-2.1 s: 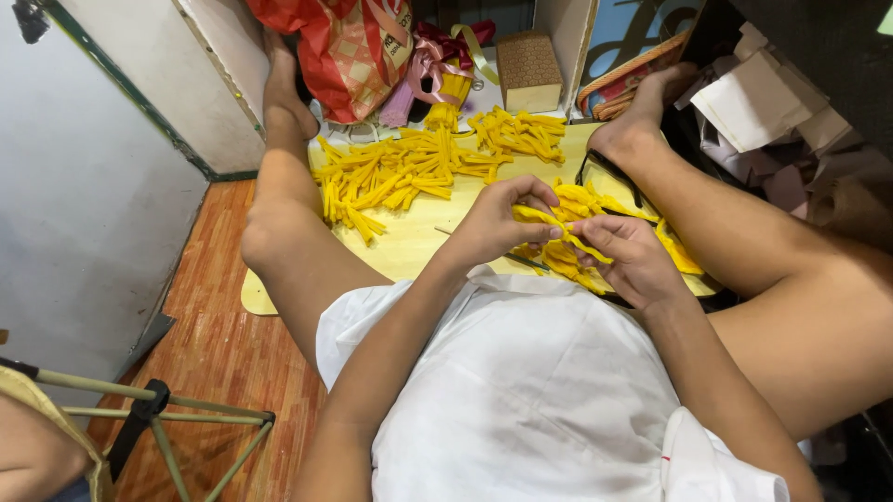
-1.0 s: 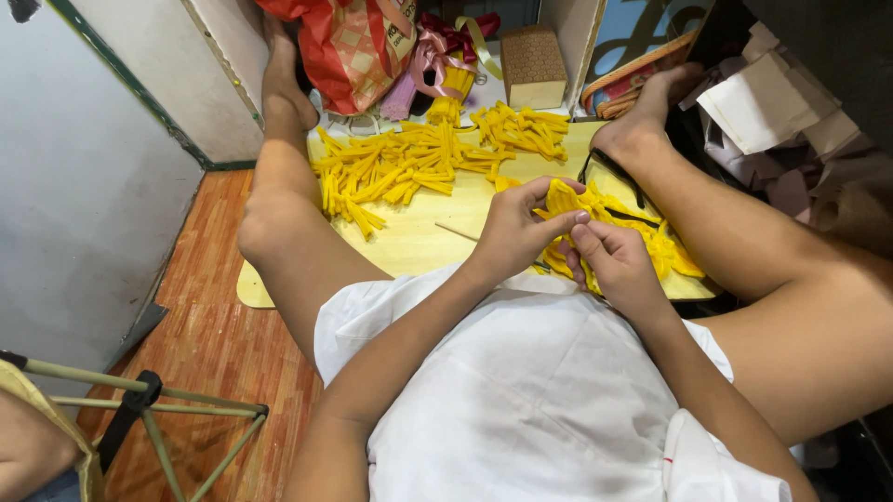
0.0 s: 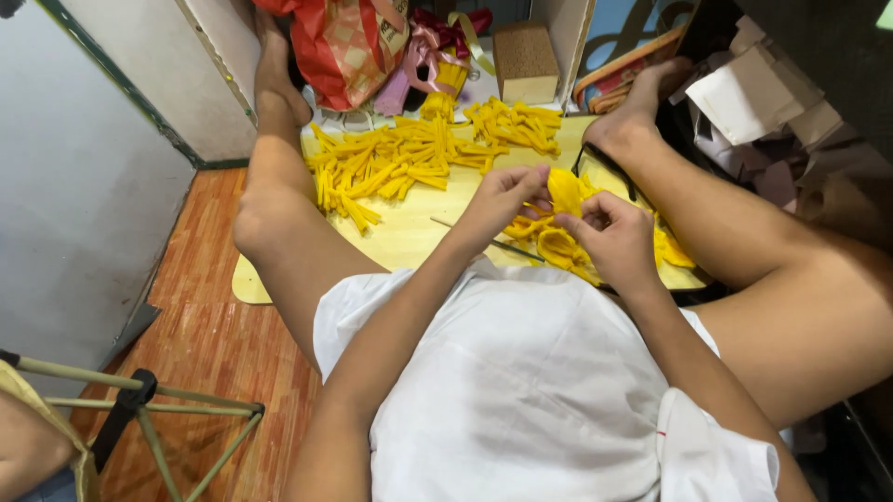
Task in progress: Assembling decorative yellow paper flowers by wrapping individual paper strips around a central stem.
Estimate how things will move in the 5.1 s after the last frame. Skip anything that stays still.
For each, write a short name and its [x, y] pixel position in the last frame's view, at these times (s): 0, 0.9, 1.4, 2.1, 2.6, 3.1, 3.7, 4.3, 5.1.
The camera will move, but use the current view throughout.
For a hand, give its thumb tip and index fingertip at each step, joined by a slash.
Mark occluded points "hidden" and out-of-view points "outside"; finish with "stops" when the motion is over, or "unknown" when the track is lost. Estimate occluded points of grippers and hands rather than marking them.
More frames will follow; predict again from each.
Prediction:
yellow pipe-cleaner petal: [565, 192] [563, 195] [574, 186] [572, 183] [570, 169] [570, 175] [563, 176] [584, 183] [565, 196]
left hand: [545, 170]/[557, 180] [551, 173]/[554, 182] [572, 195]/[572, 176] [569, 201]/[567, 184] [583, 209]/[579, 196] [588, 217]/[579, 215] [582, 213]/[576, 213] [579, 221]/[574, 214] [552, 178]/[550, 189]
right hand: [562, 216]/[584, 218] [574, 214]/[573, 208] [595, 199]/[592, 195] [584, 203]/[581, 209] [584, 207]/[578, 213] [588, 215]/[577, 235] [583, 220]/[581, 238] [592, 209]/[590, 198] [576, 214]/[565, 219]

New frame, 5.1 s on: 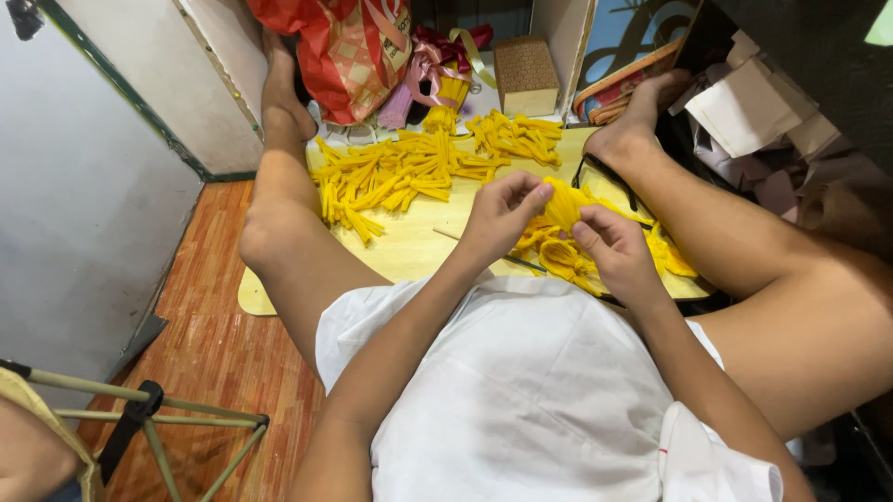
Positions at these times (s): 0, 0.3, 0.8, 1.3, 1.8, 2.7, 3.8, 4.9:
yellow pipe-cleaner petal: [564, 205] [545, 214] [568, 176] [595, 188] hidden hidden hidden hidden
yellow pipe-cleaner bundle with long twisted stem: hidden hidden hidden hidden [430, 189] [555, 170] [463, 143] [595, 192]
left hand: [550, 187]/[549, 197] [584, 221]/[593, 198] [468, 152]/[499, 175] [432, 214]/[430, 195] [414, 202]/[408, 188] [538, 200]/[536, 191] [482, 163]/[479, 177] [559, 222]/[562, 211]
right hand: [575, 223]/[564, 227] [562, 225]/[541, 232] [587, 188]/[577, 193] [600, 196]/[605, 191] [624, 191]/[629, 186] [583, 206]/[585, 188] [551, 246]/[561, 252] [593, 198]/[593, 194]

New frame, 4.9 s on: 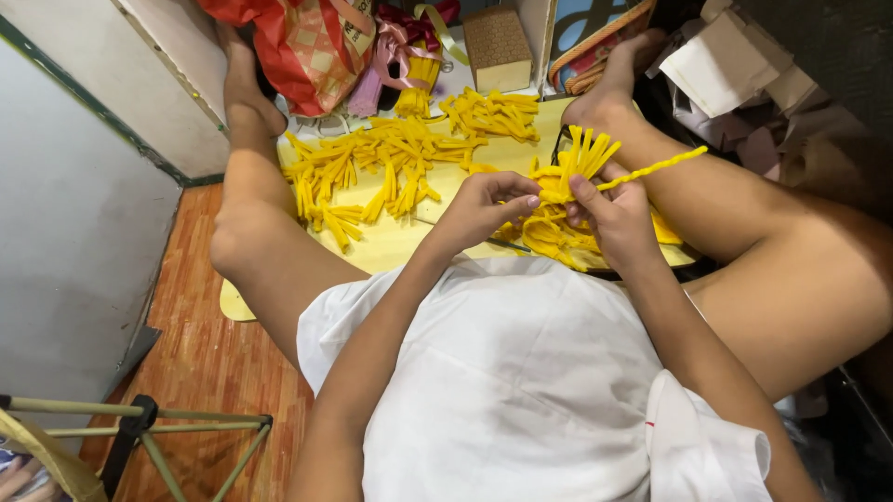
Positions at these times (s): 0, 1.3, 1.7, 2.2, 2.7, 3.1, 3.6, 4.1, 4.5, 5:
yellow pipe-cleaner bundle with long twisted stem: [572, 170] [538, 193] [529, 194] [560, 183] [539, 169] [541, 172] [542, 179] [528, 168] [547, 185] [547, 184]
left hand: [538, 204]/[540, 192] [455, 156]/[459, 165] [454, 148]/[457, 154] [541, 205]/[560, 188] [520, 169]/[530, 171] [515, 165]/[526, 172] [521, 182]/[524, 182] [506, 168]/[516, 171] [529, 190]/[534, 188] [531, 196]/[532, 199]
right hand: [570, 176]/[571, 172] [531, 215]/[545, 234] [522, 221]/[535, 240] [549, 206]/[544, 207] [573, 185]/[571, 167] [568, 185]/[569, 177] [569, 189]/[572, 192] [558, 196]/[561, 190] [572, 182]/[577, 186] [572, 180]/[581, 189]

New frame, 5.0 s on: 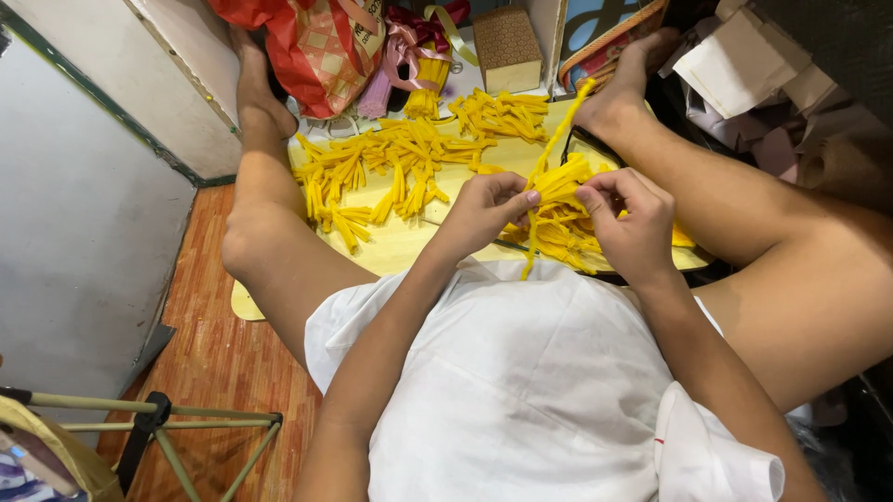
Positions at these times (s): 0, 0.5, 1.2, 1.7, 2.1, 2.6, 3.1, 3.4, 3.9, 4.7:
yellow pipe-cleaner bundle with long twisted stem: [554, 184] [521, 152] [558, 188] [537, 160] [540, 169] [552, 180] [549, 179] [548, 180] [554, 191] [556, 190]
left hand: [538, 196]/[539, 200] [511, 161]/[500, 183] [540, 198]/[524, 206] [521, 167]/[514, 182] [525, 178]/[516, 190] [534, 190]/[522, 200] [533, 190]/[522, 201] [530, 192]/[521, 201] [541, 206]/[528, 210] [538, 198]/[526, 209]
right hand: [580, 180]/[588, 189] [552, 204]/[554, 216] [587, 195]/[587, 193] [571, 206]/[582, 231] [583, 191]/[577, 198] [597, 181]/[588, 193] [586, 191]/[590, 180] [584, 194]/[583, 192] [610, 177]/[616, 167] [582, 189]/[585, 193]

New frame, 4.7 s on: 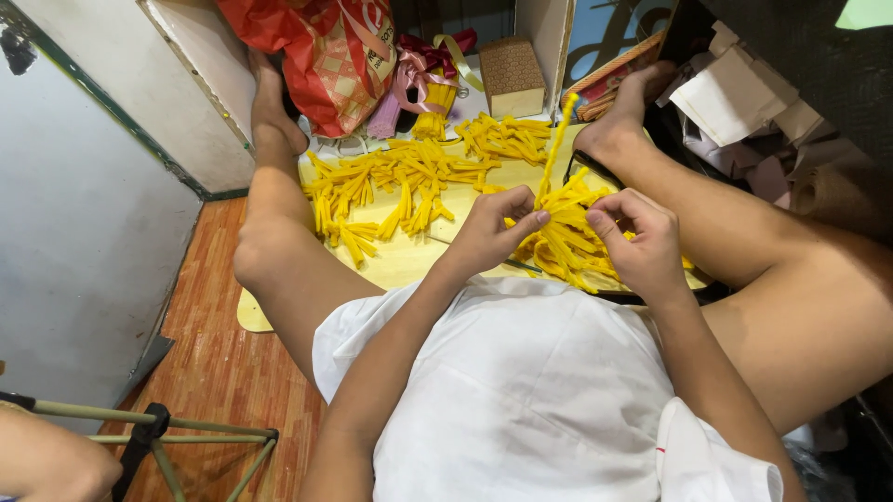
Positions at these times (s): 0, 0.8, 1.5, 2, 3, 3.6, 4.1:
yellow pipe-cleaner bundle with long twisted stem: [562, 206] [566, 200] [571, 218] [595, 199] [559, 214] [567, 227] [559, 249]
left hand: [545, 214]/[533, 224] [555, 207]/[544, 205] [524, 180]/[540, 202] [546, 201]/[558, 215] [559, 236]/[584, 221] [565, 266]/[586, 254] [558, 283]/[600, 279]
right hand: [588, 206]/[590, 210] [557, 234]/[558, 225] [564, 222]/[569, 236] [583, 209]/[591, 208] [574, 238]/[587, 264] [585, 221]/[583, 214] [568, 233]/[564, 229]

